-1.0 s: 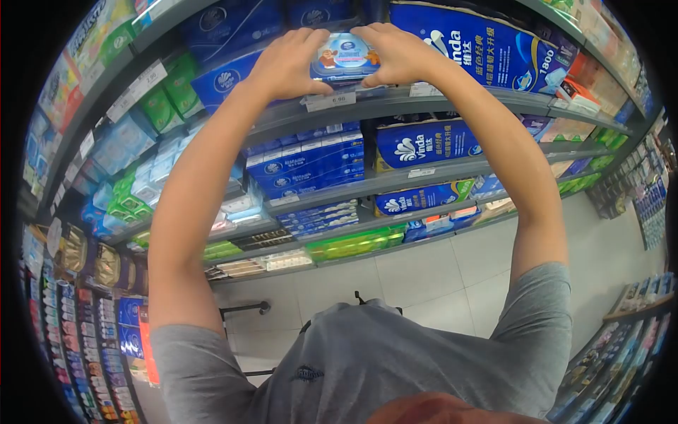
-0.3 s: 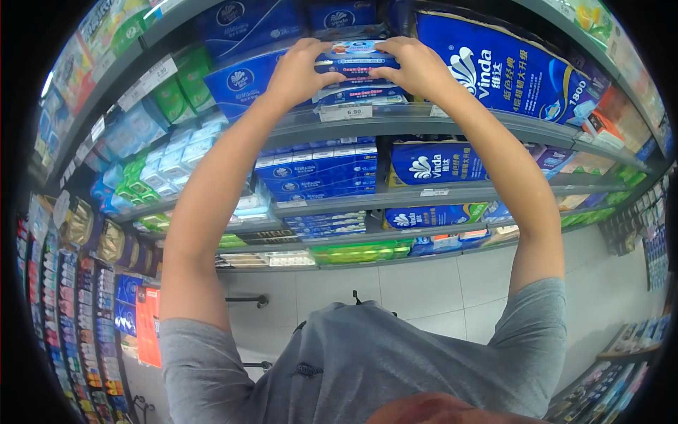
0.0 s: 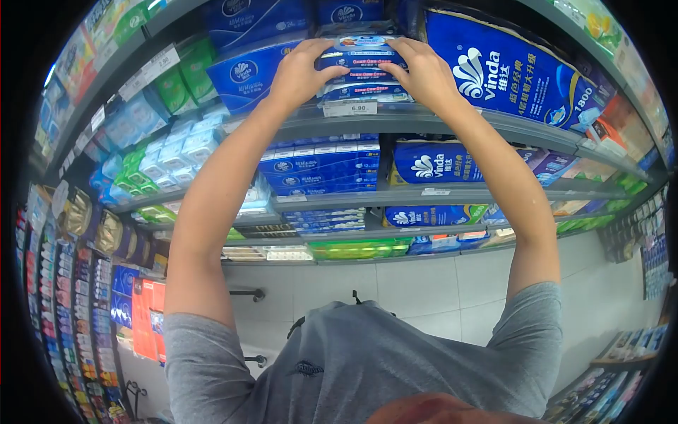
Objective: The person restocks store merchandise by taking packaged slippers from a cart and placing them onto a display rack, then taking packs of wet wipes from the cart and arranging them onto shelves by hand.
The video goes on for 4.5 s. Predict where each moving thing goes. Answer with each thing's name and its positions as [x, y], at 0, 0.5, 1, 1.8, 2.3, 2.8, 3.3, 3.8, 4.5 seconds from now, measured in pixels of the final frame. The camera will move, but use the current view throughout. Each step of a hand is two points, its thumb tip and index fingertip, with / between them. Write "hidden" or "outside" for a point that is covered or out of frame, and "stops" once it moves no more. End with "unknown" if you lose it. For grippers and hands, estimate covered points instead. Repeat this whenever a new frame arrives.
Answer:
blue and white wet wipes pack: [158, 322] [158, 322] [158, 322] [158, 322] [159, 327] [162, 326] [139, 319] [147, 303] [226, 255]
left hand: [344, 70]/[331, 42] [341, 75]/[322, 47] [279, 371]/[270, 364] [170, 323]/[166, 319] [161, 339]/[165, 337] [158, 334]/[160, 331] [133, 329]/[133, 324] [132, 309]/[132, 301] [196, 276]/[186, 237]
right hand: [385, 64]/[392, 42] [381, 73]/[387, 47] [405, 313]/[407, 314] [252, 263]/[252, 260] [156, 325]/[157, 319] [161, 322]/[164, 316] [142, 322]/[146, 310] [144, 305]/[151, 294] [239, 247]/[248, 228]

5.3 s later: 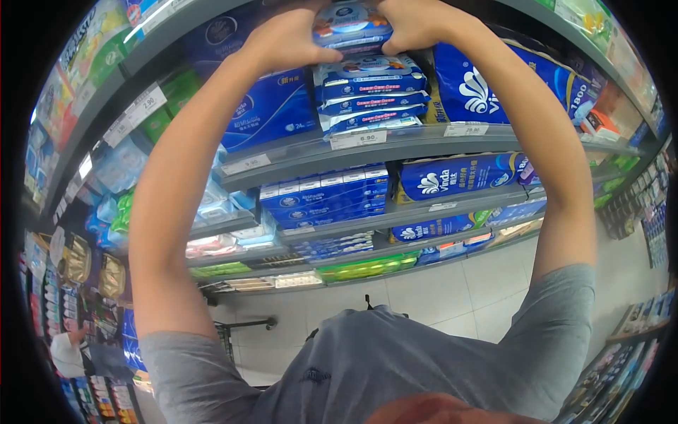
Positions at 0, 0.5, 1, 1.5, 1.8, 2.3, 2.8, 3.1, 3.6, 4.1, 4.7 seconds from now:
blue and white wet wipes pack: [353, 26] [357, 34] [352, 44] [352, 44] [352, 44] hidden hidden hidden hidden hidden hidden
blue and white wet wipes pack: [196, 407] [196, 407] [196, 407] [196, 407] [196, 407] [196, 407] [196, 407] [198, 407] [212, 400] [208, 401] [192, 403]
left hand: [336, 59]/[325, 10] [343, 53]/[337, 18] [342, 54]/[337, 35] [339, 48]/[330, 33] [325, 265]/[322, 262] [293, 389]/[294, 393] [214, 376]/[209, 373] [183, 412]/[183, 413] [180, 401]/[185, 403] [184, 403]/[187, 404] [170, 415]/[170, 413]
right hand: [397, 49]/[377, 13] [392, 50]/[381, 30] [388, 51]/[377, 34] [370, 55]/[356, 29] [368, 255]/[366, 252] [447, 324]/[447, 322] [316, 304]/[317, 303] [235, 362]/[235, 360] [190, 413]/[188, 412] [197, 415]/[195, 411] [193, 419]/[187, 409]

